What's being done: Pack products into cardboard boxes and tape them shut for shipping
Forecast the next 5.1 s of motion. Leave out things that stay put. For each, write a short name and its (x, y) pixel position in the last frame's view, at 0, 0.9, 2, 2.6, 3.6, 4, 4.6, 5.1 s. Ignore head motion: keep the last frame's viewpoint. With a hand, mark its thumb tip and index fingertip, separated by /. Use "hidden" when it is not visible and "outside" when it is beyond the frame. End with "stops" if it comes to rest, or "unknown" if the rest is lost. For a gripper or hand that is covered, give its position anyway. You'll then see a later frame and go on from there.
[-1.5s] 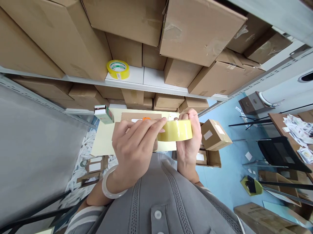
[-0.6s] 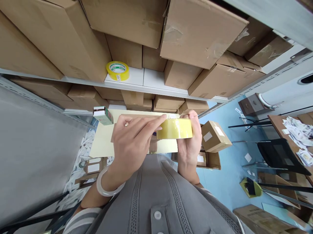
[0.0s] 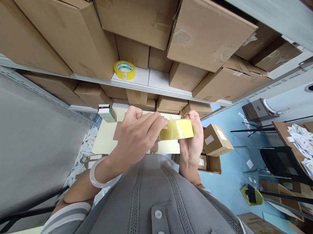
pale yellow clear tape roll: (177, 129) (179, 131) (177, 133) (182, 133) (178, 129) (177, 128) (177, 129) (173, 127)
left hand: (158, 121)/(165, 127) (160, 122)/(166, 131) (165, 125)/(166, 131) (157, 138)/(171, 133) (155, 127)/(159, 130) (158, 125)/(166, 123) (155, 131)/(159, 136) (154, 123)/(157, 127)
right hand: (194, 113)/(190, 117) (196, 116)/(194, 122) (193, 117)/(192, 124) (201, 118)/(196, 123) (200, 118)/(196, 120) (196, 116)/(193, 119) (195, 116)/(191, 118) (193, 115)/(189, 117)

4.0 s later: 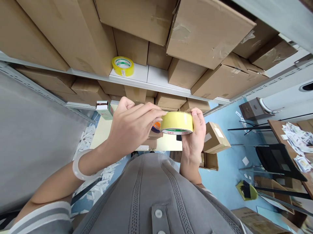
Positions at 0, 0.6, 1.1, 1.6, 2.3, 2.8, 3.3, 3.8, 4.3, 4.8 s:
pale yellow clear tape roll: (177, 122) (176, 123) (173, 122) (174, 123) (173, 125) (175, 128) (174, 129) (174, 125) (173, 123) (175, 127)
left hand: (157, 118)/(165, 117) (154, 125)/(158, 130) (154, 117)/(157, 121) (153, 127)/(163, 123) (154, 122)/(156, 125) (152, 127)/(164, 124) (156, 120)/(158, 124) (157, 116)/(158, 119) (153, 110)/(154, 115) (158, 112)/(155, 118)
right hand: (195, 110)/(192, 113) (194, 110)/(190, 112) (192, 109)/(188, 111) (192, 110)/(189, 113) (191, 112)/(187, 114) (193, 114)/(188, 116) (192, 116)/(189, 117) (192, 110)/(188, 113) (189, 108)/(185, 114) (185, 111)/(184, 117)

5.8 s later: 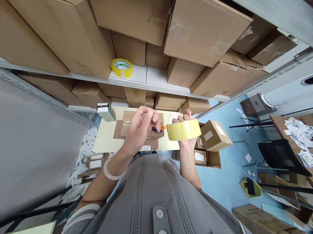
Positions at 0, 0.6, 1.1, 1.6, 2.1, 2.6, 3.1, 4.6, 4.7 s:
pale yellow clear tape roll: (183, 130) (202, 137) (189, 129) (165, 137) (158, 134) (185, 122) (189, 125) (97, 124) (106, 120)
left hand: (155, 110)/(153, 117) (152, 113)/(149, 120) (163, 140)/(163, 137) (162, 135)/(161, 137) (147, 130)/(146, 133) (137, 129)/(134, 134) (144, 124)/(145, 129) unknown
right hand: (190, 113)/(189, 116) (193, 116)/(198, 117) (185, 116)/(189, 119) (166, 128)/(162, 130) (166, 141)/(164, 131) (186, 126)/(186, 121) (191, 125)/(187, 123) (98, 131)/(98, 122) (103, 121)/(101, 118)

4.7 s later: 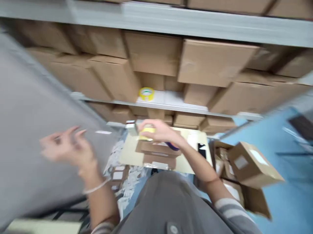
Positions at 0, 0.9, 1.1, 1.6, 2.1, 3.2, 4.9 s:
pale yellow clear tape roll: (147, 133) (190, 142) (198, 146) (189, 145) (202, 140) (207, 139) (188, 158)
left hand: (104, 125)/(109, 123) (134, 127)/(131, 127) (138, 132)/(139, 132) (145, 131)/(147, 132) (143, 133)/(143, 135) (147, 133)/(150, 130) (131, 137)/(132, 138)
right hand: (145, 134)/(144, 132) (185, 145)/(182, 138) (208, 142)/(196, 133) (186, 143)/(184, 138) (198, 138)/(197, 132) (204, 137)/(202, 133) (189, 148)/(186, 149)

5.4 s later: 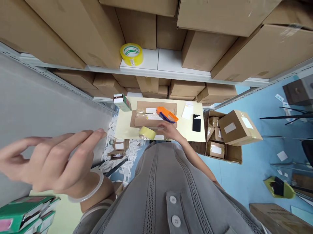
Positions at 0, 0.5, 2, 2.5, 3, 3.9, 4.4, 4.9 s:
pale yellow clear tape roll: (153, 135) (121, 139) (143, 126) (138, 134) (126, 151) (137, 139) (136, 141) (138, 139)
orange and blue tape dispenser: (167, 115) (164, 113) (176, 105) (164, 105) (158, 112) (144, 127) (139, 128) (138, 127)
right hand: (159, 128)/(158, 127) (168, 116)/(169, 116) (179, 110)/(172, 106) (169, 113)/(160, 107) unknown

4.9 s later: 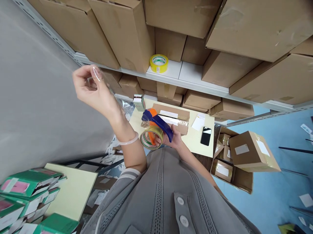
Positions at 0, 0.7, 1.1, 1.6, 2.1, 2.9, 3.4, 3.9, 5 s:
pale yellow clear tape roll: (152, 137) (164, 137) (163, 142) (166, 146) (169, 143) hidden hidden hidden hidden
orange and blue tape dispenser: (157, 125) (172, 126) (171, 130) (174, 131) (174, 132) (191, 117) (182, 114) (179, 120) (179, 121)
right hand: (171, 121)/(159, 129) (181, 124)/(169, 133) (176, 129)/(164, 135) (182, 141)/(175, 142) (182, 133)/(180, 146) (188, 120)/(199, 122) (179, 115)/(190, 119) (175, 120)/(184, 122) (175, 122)/(183, 122)

